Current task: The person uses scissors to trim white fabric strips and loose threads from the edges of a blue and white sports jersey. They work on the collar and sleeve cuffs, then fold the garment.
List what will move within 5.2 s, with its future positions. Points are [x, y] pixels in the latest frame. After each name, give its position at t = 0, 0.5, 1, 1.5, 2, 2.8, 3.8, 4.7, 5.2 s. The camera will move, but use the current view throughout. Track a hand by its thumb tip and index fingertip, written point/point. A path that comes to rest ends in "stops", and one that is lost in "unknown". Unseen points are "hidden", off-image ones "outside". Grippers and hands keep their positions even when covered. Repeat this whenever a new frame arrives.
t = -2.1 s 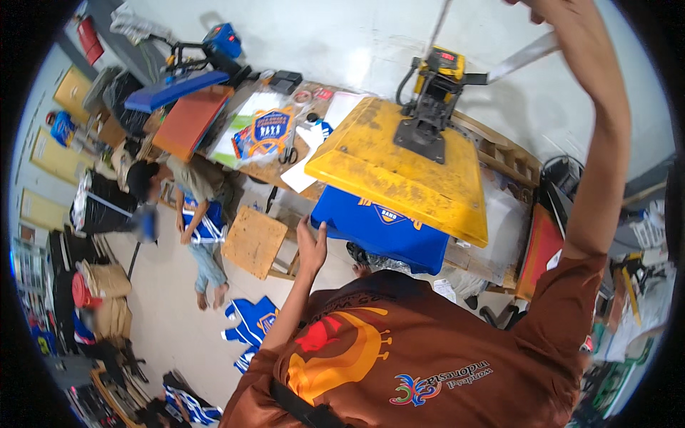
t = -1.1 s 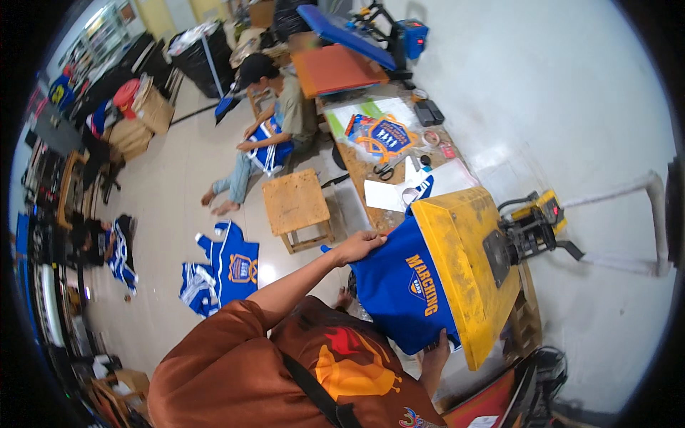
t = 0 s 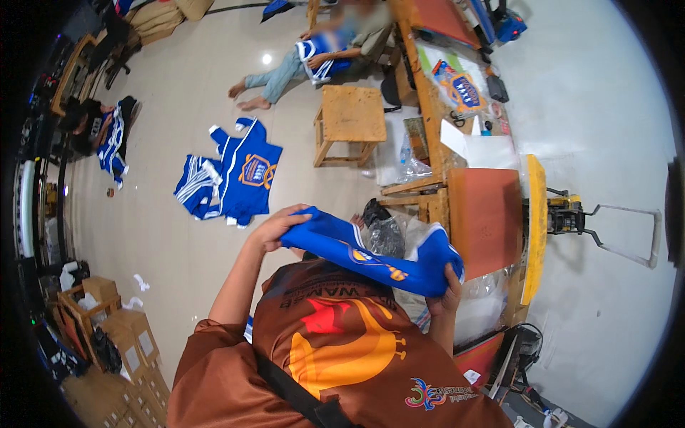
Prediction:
blue jersey with white collar and orange MARCHING print: [369, 257] [247, 241] [242, 218] [210, 244] [196, 252] [227, 292] [199, 163] [262, 219] [264, 216]
black-handled scissors: [457, 117] [457, 117] [457, 117] [461, 122] [464, 126] [346, 127] stops
left hand: [311, 216]/[316, 214] [248, 271]/[226, 241] [207, 245]/[213, 241] [167, 291]/[165, 284] [155, 301]/[154, 292] [195, 335]/[195, 331] [166, 197]/[171, 184] [286, 252]/[285, 257] [295, 214]/[290, 211]
right hand: [449, 265]/[444, 251] [267, 275]/[253, 261] [376, 121]/[376, 120] [449, 123]/[463, 130] [464, 124]/[464, 126] [348, 132]/[353, 134] [316, 140]/[318, 130] [312, 171]/[303, 171] [324, 135]/[322, 129]

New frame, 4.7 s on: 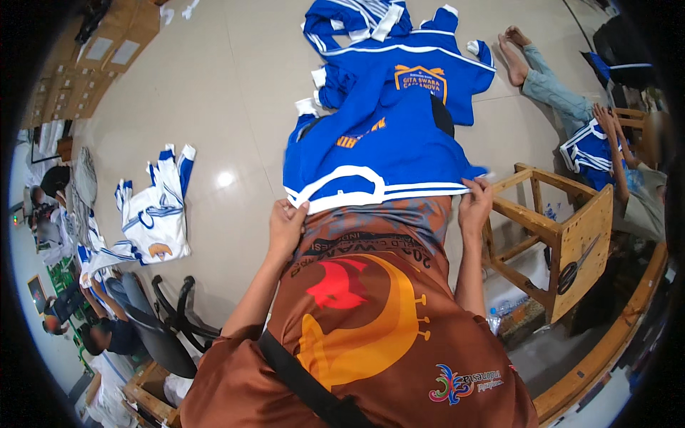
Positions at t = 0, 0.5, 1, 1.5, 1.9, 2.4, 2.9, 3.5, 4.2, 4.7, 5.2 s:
black-handled scissors: [575, 267] [575, 267] [579, 265] [579, 262] [463, 224] [423, 222] [423, 219] [420, 215] [414, 211] [413, 210] [471, 199]
left hand: [303, 203]/[293, 202] [390, 203]/[393, 188] [385, 192]/[383, 188] [388, 196]/[389, 191] [387, 188]/[382, 185] [387, 187]/[382, 184] [387, 189]/[384, 186] [385, 187]/[383, 186] [385, 186]/[382, 185] [385, 188]/[383, 186] [239, 193]/[235, 194]
right hand: [470, 198]/[466, 181] [568, 227]/[580, 221] [574, 272]/[578, 272] [572, 278]/[583, 268] [440, 250]/[449, 219] [441, 251]/[436, 218] [443, 243]/[439, 219] [439, 237]/[432, 210] [431, 232]/[425, 204] [432, 232]/[425, 204] [472, 221]/[477, 193]

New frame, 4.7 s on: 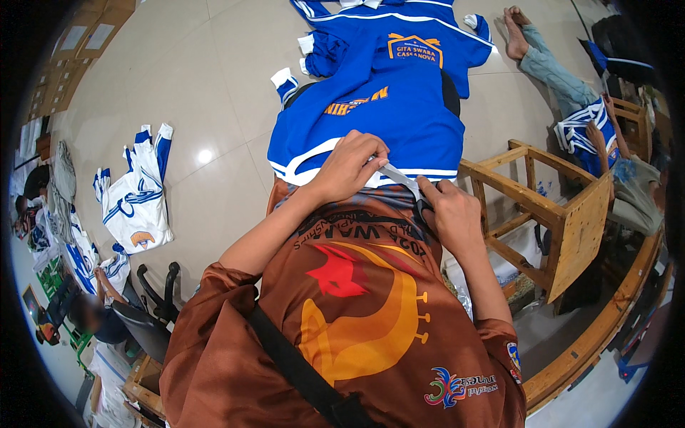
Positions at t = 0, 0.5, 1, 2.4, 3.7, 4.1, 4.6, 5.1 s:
black-handled scissors: [411, 186] [474, 176] [448, 162] [433, 191] [429, 194] [421, 192] [415, 180] [412, 181]
left hand: [383, 162]/[380, 160] [220, 171]/[216, 173] [388, 180]/[383, 172] [380, 173]/[371, 172] [388, 170]/[382, 159] [380, 160]/[378, 153] [378, 156]/[380, 146] [377, 156]/[379, 145]
right hand: [432, 209]/[425, 180] [474, 200]/[481, 171] [449, 191]/[456, 163] [453, 218]/[448, 186] [445, 227]/[445, 193] [436, 221]/[436, 188] [428, 213]/[428, 178] [426, 212]/[428, 178]

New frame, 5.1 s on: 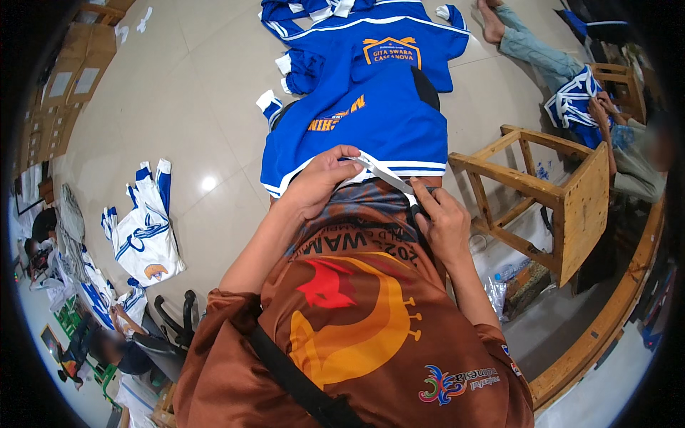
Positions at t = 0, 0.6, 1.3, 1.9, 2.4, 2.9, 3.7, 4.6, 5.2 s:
blue jersey with white collar and orange MARCHING print: [359, 131] [358, 133] [358, 132] [345, 137] [345, 135] [347, 132] stops
black-handled scissors: [401, 185] [404, 185] [473, 182] [427, 157] [334, 146] [341, 144] [358, 165] [345, 183] [330, 178]
left hand: [362, 166]/[363, 155] [362, 166]/[362, 156] [361, 154]/[363, 154] [291, 176]/[291, 170] [290, 182]/[278, 180] [316, 191]/[313, 190] [315, 189]/[306, 190] [302, 180]/[293, 172] [304, 176]/[295, 162]
right hand: [421, 214]/[416, 180] [423, 209]/[418, 179] [459, 189]/[461, 180] [404, 172]/[420, 150] [348, 170]/[348, 143] [349, 169]/[351, 143] [393, 180]/[377, 162] [381, 185]/[366, 175] [363, 181]/[342, 169]

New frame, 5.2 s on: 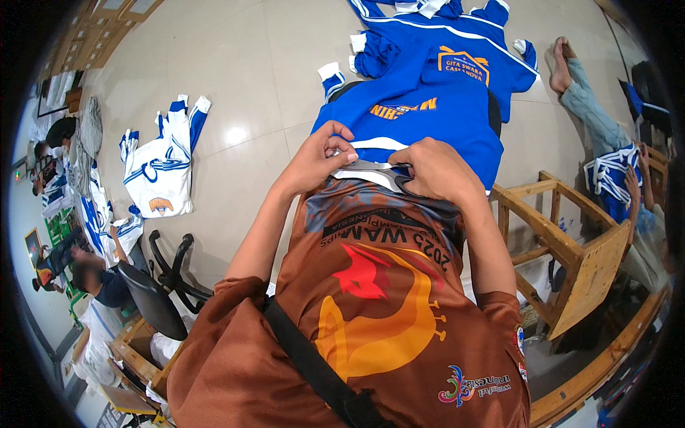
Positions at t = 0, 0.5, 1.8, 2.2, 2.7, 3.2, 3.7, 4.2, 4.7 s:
black-handled scissors: [381, 167] [379, 167] [469, 191] [468, 181] [376, 130] [382, 117] [343, 129] [348, 135] [349, 111]
left hand: [356, 157]/[350, 140] [355, 156]/[348, 140] [321, 168]/[323, 153] [334, 166]/[328, 158] [324, 151]/[322, 145] [316, 146]/[310, 141] [322, 149]/[314, 142] [324, 149]/[317, 140] [327, 141]/[327, 133]
right hand: [412, 180]/[395, 162] [408, 183]/[394, 167] [473, 208]/[480, 188] [467, 198]/[475, 177] [369, 151]/[377, 133] [398, 144]/[398, 120] [344, 155]/[353, 132] [343, 157]/[348, 140] [338, 134]/[344, 118]

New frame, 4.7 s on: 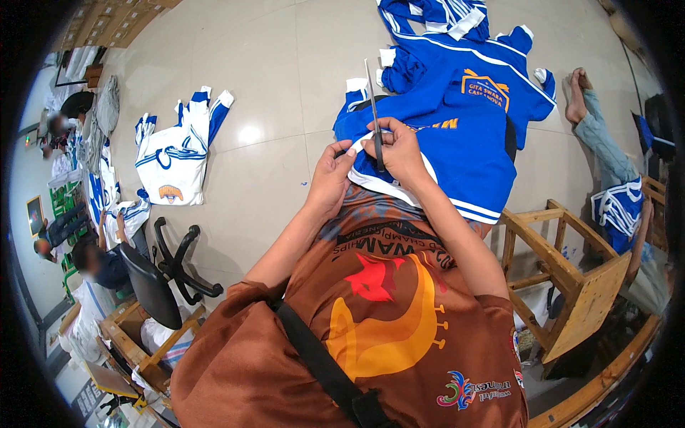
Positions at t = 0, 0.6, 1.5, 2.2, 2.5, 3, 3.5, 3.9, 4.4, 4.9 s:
black-handled scissors: [376, 124] [375, 126] [386, 135] [376, 137] [378, 137] [401, 165] [396, 172] [381, 160] [386, 152] [483, 168]
left hand: [352, 150]/[352, 143] [358, 157]/[359, 153] [357, 156]/[356, 159] [354, 159]/[357, 156] [361, 163]/[363, 160] [347, 146]/[345, 148] [348, 145]/[345, 147] [354, 149]/[351, 151] [330, 142]/[329, 148] [353, 153]/[357, 148]
right hand: [363, 145]/[370, 130] [364, 143]/[372, 133] [371, 155]/[379, 141] [364, 161]/[369, 145] [363, 156]/[367, 143] [415, 187]/[415, 168] [417, 194]/[413, 172] [400, 177]/[403, 165] [409, 174]/[409, 157] [472, 189]/[487, 176]

